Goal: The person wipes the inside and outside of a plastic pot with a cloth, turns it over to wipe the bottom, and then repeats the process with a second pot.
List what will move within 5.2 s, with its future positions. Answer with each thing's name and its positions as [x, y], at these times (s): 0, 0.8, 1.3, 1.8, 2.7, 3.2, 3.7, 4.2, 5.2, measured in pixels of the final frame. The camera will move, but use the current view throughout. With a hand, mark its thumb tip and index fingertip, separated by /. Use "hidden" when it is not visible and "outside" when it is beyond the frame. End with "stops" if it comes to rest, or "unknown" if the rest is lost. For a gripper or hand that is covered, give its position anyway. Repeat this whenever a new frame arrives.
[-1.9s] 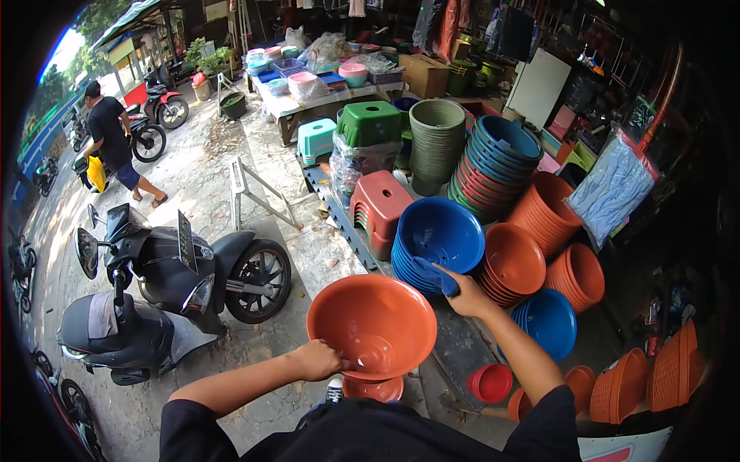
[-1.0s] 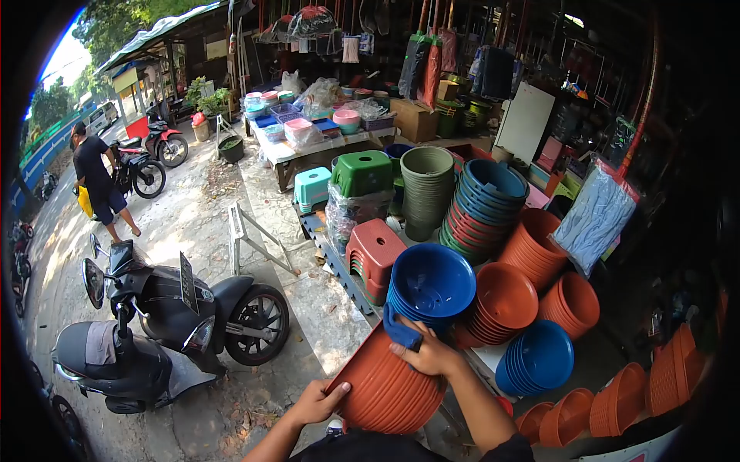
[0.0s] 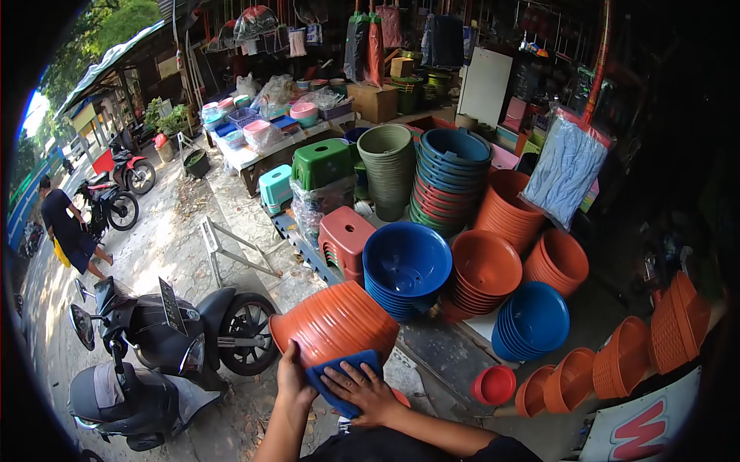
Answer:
orange ribbed plastic pot: [335, 331] [355, 386] [345, 366] [350, 384] [340, 380] [342, 380] [407, 370] [510, 282] [491, 260]
blue cloth: [343, 380] [381, 338] [341, 392] [421, 356] [404, 376] [370, 367] [433, 372] [551, 327] [517, 304]
left hand: [292, 340]/[316, 333] [313, 382]/[322, 387] [303, 357]/[324, 365] [292, 368]/[310, 372] [296, 369]/[314, 374] [304, 371]/[316, 370] [394, 393]/[390, 392] [504, 334]/[504, 326] [488, 303]/[480, 295]
right hand: [345, 417]/[327, 378] [373, 337]/[368, 344] [329, 416]/[326, 386] [422, 357]/[404, 354] [399, 382]/[402, 366] [370, 372]/[375, 358] [429, 379]/[423, 370] [536, 328]/[534, 309] [513, 300]/[507, 299]

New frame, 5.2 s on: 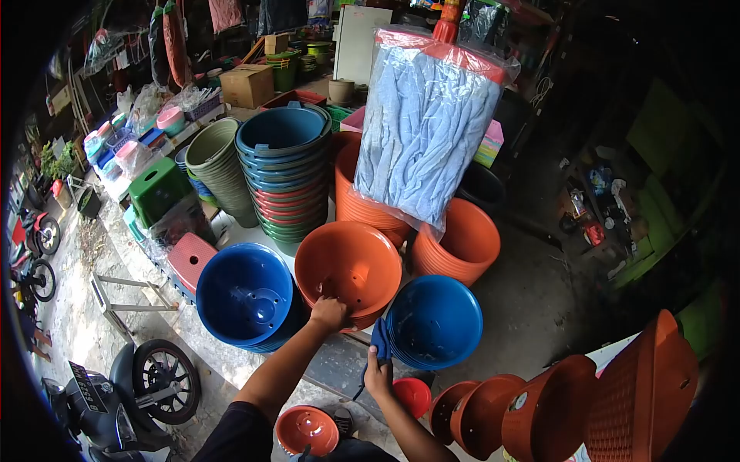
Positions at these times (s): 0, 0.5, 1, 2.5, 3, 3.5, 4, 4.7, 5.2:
orange ribbed plastic pot: [306, 431] [306, 431] [306, 431] [308, 430] [307, 432] [308, 430] [301, 436] [270, 424] [262, 419]
blue cloth: [379, 343] [371, 347] [355, 389] [333, 430] [334, 432] [335, 432] [327, 434] [258, 436] [254, 433]
left hand: [354, 328]/[344, 319] [353, 326]/[341, 315] [327, 369]/[324, 356] [285, 440]/[278, 440] [284, 441]/[279, 441] [281, 437]/[278, 435] [273, 447]/[271, 441] outside/[235, 446] outside/[229, 451]
right hand: [367, 343]/[367, 334] [363, 348]/[364, 345] [350, 387]/[354, 388] [330, 422]/[337, 420] [330, 422]/[339, 424] [331, 421]/[335, 423] [326, 427]/[333, 420] [257, 448]/[260, 425] [245, 452]/[240, 426]

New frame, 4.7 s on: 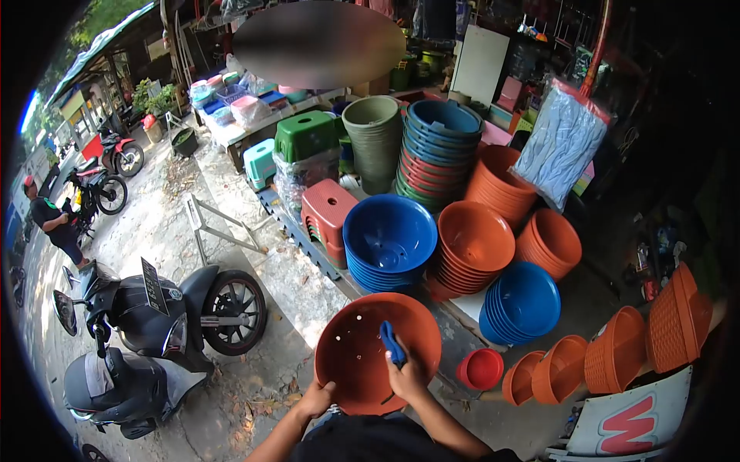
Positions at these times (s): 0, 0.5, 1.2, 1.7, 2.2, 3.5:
orange ribbed plastic pot: [377, 352] [387, 339] [390, 324] [389, 328] [409, 338] [383, 340]
blue cloth: [392, 344] [370, 352] [359, 317] [392, 299] [356, 346] [400, 310]
left hand: [333, 384]/[336, 367] [340, 378]/[341, 363] [342, 362]/[344, 349] [338, 366]/[331, 333] [355, 368]/[355, 344] [336, 366]/[332, 325]
right hand: [387, 356]/[397, 335] [354, 369]/[355, 344] [348, 333]/[344, 303] [399, 302]/[393, 285] [356, 330]/[347, 328] [404, 325]/[397, 298]

